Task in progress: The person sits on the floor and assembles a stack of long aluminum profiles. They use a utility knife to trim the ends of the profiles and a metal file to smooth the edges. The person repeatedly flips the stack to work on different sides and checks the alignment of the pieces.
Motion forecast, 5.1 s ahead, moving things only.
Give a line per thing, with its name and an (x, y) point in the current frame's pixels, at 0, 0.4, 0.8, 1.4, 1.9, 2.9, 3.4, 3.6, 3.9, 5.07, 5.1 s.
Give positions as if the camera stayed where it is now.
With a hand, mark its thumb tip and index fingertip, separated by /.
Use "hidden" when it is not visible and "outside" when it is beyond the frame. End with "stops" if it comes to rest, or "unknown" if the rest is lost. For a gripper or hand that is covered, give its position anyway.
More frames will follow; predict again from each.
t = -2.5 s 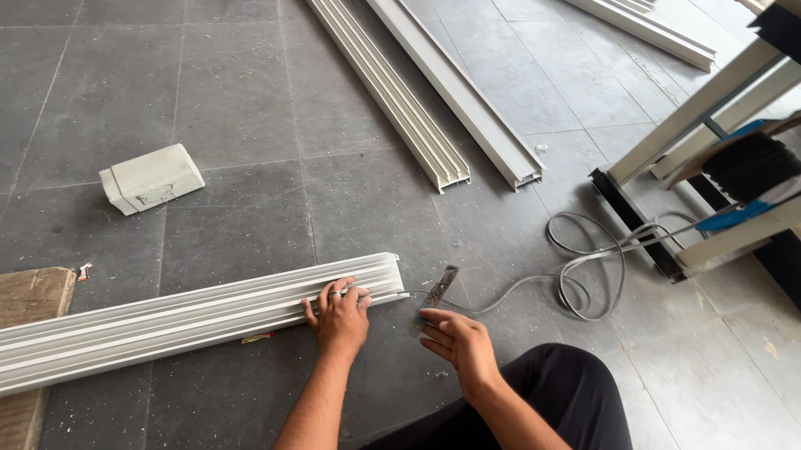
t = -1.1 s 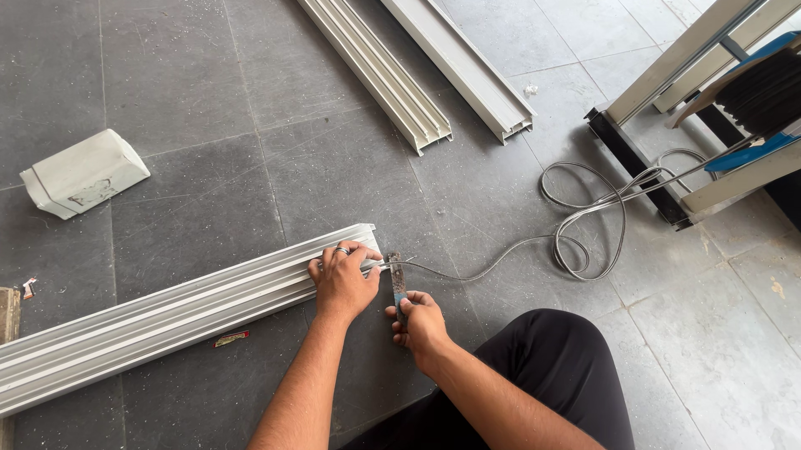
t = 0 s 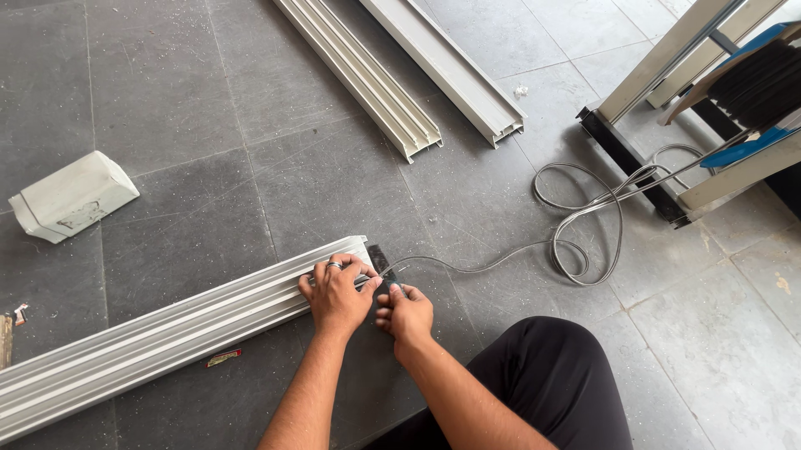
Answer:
long grooved aluminum profile: (185, 335) (193, 331) (193, 334) (188, 339) (155, 352) (169, 342) (206, 324) (200, 322) (169, 342) (80, 386) (97, 382)
flat metal blade with blue end: (384, 275) (377, 269) (377, 270) (382, 323) (397, 298) stops
gray sealing strip: (557, 238) (557, 239) (562, 237) (554, 237) (527, 233) (527, 228) (546, 215) (545, 213) (536, 222) (434, 296) (440, 294)
left hand: (379, 282)/(371, 279) (379, 281)/(373, 278) (376, 280)/(370, 276) (358, 263)/(351, 262) (346, 272)/(345, 264) (333, 263)/(344, 260) (340, 264)/(343, 262) (335, 268)/(338, 264) (248, 308)/(256, 300) (61, 390)/(15, 390) (60, 391)/(15, 390)
right hand: (394, 288)/(388, 288) (382, 289)/(369, 303) (384, 291)/(373, 306) (383, 314)/(373, 329) (357, 272)/(353, 256) (372, 264)/(366, 259) (360, 270)/(362, 262) (359, 269)/(362, 262) (356, 268)/(360, 262) (225, 341)/(226, 334) (235, 336)/(237, 330)

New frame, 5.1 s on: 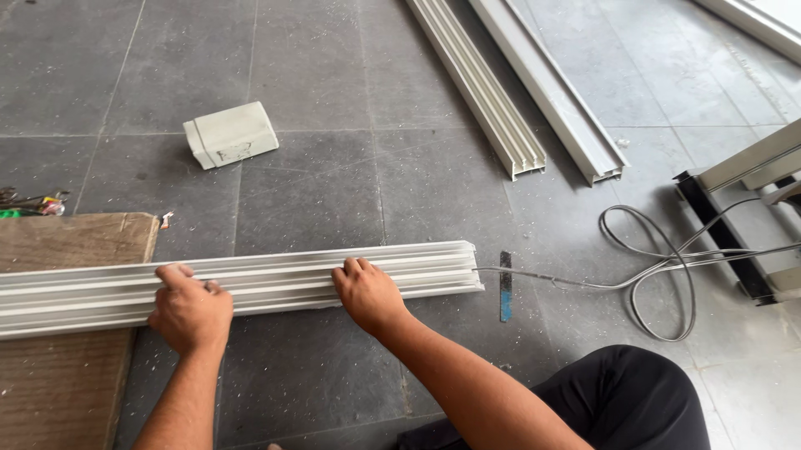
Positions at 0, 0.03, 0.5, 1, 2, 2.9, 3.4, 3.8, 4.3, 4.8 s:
long grooved aluminum profile: (232, 285) (244, 286) (339, 281) (363, 289) (340, 293) (350, 286) (353, 288) (348, 287) (327, 296) (324, 308)
gray sealing strip: (632, 280) (637, 280) (698, 270) hidden hidden hidden hidden hidden hidden (731, 335)
left hand: (209, 285)/(182, 272) (208, 285)/(182, 272) (185, 291)/(165, 285) unknown
right hand: (349, 285)/(350, 280) (357, 284)/(358, 279) (494, 287)/(495, 277) (565, 281)/(565, 272) (400, 297)/(394, 289) (408, 292)/(401, 286) (352, 294)/(350, 291) (351, 294)/(352, 292) (309, 306)/(303, 300) (395, 276)/(403, 247)

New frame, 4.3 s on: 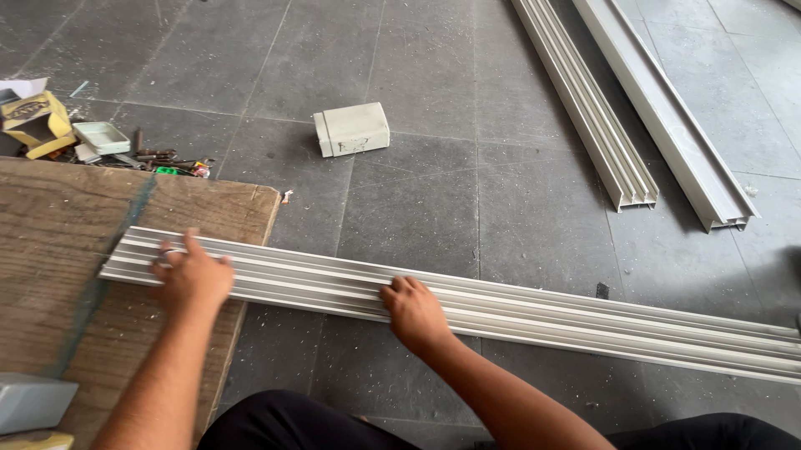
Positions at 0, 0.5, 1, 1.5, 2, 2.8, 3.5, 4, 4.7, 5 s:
long grooved aluminum profile: (407, 297) (405, 308) (439, 318) (384, 310) (313, 304) (255, 302) (348, 298) (382, 297) (390, 299) (412, 302)
flat metal blade with blue end: (602, 292) (602, 292) (602, 292) (602, 292) (602, 292) (602, 292) (602, 292) (583, 321) (581, 342) (580, 352)
gray sealing strip: hidden outside outside outside outside (646, 272) (704, 297) (726, 297) stops
left hand: (226, 257)/(185, 230) (314, 289)/(272, 248) (408, 347)/(397, 276) (320, 327)/(320, 265) (333, 317)/(337, 273) (471, 344)/(449, 286) (469, 336)/(446, 281) (471, 331)/(450, 280) (516, 336)/(508, 303) (554, 328)/(551, 302)
right hand: (390, 303)/(384, 296) (480, 291)/(491, 264) (576, 375)/(598, 311) (454, 355)/(463, 286) (522, 320)/(523, 303) (593, 336)/(587, 329) (619, 343)/(620, 339) (578, 353)/(599, 350) (598, 370)/(579, 357) (593, 354)/(591, 343)

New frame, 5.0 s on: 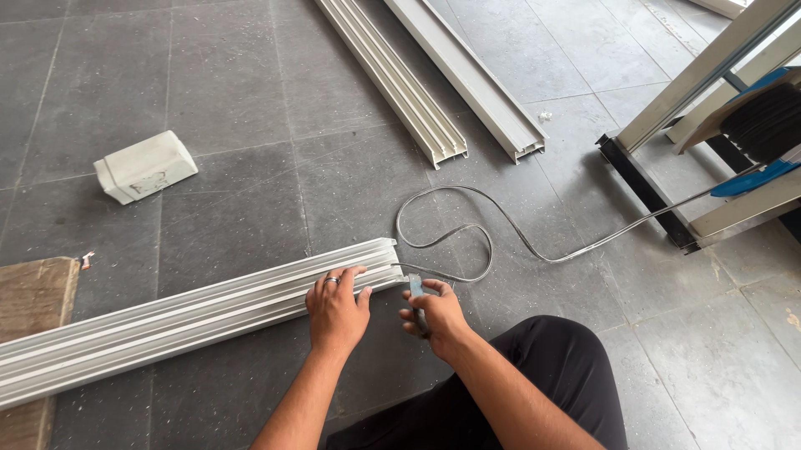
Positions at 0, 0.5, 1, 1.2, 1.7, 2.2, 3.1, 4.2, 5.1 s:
long grooved aluminum profile: (200, 320) (265, 270) (288, 254) (292, 249) (278, 259) (279, 274) outside outside (125, 371)
flat metal blade with blue end: (417, 300) (410, 259) (409, 243) (408, 240) (410, 269) (404, 268) (424, 291) stops
gray sealing strip: (494, 205) (494, 191) (495, 185) (497, 183) (497, 185) (501, 190) (472, 263) stops
left hand: (370, 289)/(362, 267) (406, 261)/(398, 254) (412, 259)/(403, 254) (412, 257)/(403, 255) (406, 255)/(395, 254) (396, 242)/(389, 239) (196, 333)/(177, 317) unknown
right hand: (417, 298)/(422, 288) (412, 282)/(411, 273) (406, 273)/(405, 264) (406, 268)/(403, 260) (407, 280)/(406, 267) (411, 289)/(414, 277) (481, 257)/(471, 255) (479, 261)/(463, 260) (424, 262)/(423, 254)

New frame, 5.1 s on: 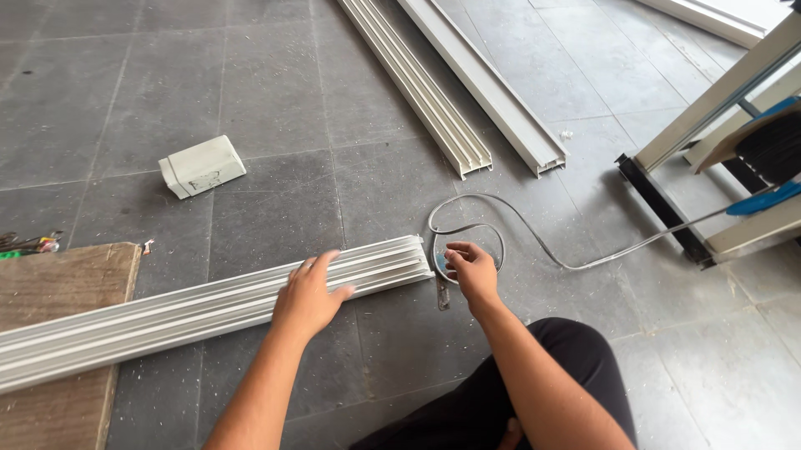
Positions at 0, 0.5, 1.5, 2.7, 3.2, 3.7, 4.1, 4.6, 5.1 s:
long grooved aluminum profile: (215, 310) (197, 306) (306, 257) (319, 267) (337, 263) (292, 280) (300, 291) (316, 301) (304, 291)
gray sealing strip: (507, 205) (458, 193) (508, 137) (521, 147) (539, 153) (518, 164) (538, 185) (560, 186) (507, 204)
blue spool of sealing strip: (767, 153) (767, 153) (767, 153) (767, 153) (767, 153) (767, 153) (767, 153) (767, 153) (754, 112)
left hand: (353, 288)/(335, 249) (320, 303)/(302, 274) (416, 236)/(418, 229) (407, 242)/(408, 240) (408, 242)/(407, 240) (262, 282)/(268, 272) (256, 287)/(256, 281) (248, 297)/(249, 296) (262, 284)/(263, 281)
right hand: (450, 253)/(448, 247) (448, 264)/(450, 257) (425, 236)/(423, 225) (428, 246)/(428, 240) (422, 248)/(426, 238) (412, 247)/(421, 242) (598, 196)/(606, 196) (605, 251)/(599, 256) (461, 269)/(462, 263)

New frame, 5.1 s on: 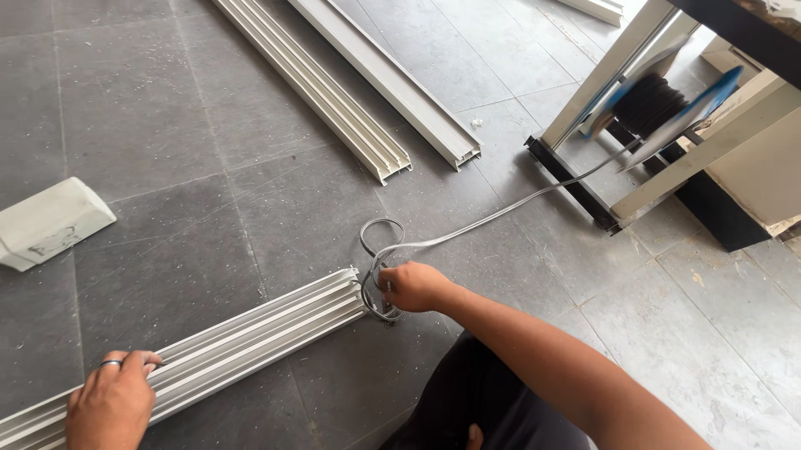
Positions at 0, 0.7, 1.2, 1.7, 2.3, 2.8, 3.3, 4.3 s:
long grooved aluminum profile: (206, 360) (102, 421) (71, 436) (149, 419) (154, 408) (112, 424) (166, 405) (264, 370)
gray sealing strip: (419, 244) (455, 199) (439, 211) (469, 197) (433, 215) hidden hidden hidden
left hand: (146, 367)/(150, 359) (124, 377)/(136, 364) (78, 405)/(97, 393) outside outside outside outside unknown
right hand: (390, 293)/(390, 285) (318, 302)/(321, 287) (333, 304)/(335, 296) (483, 256)/(491, 252) (72, 435)/(72, 418) (83, 421)/(82, 409) (133, 404)/(134, 390) (200, 385)/(203, 372)

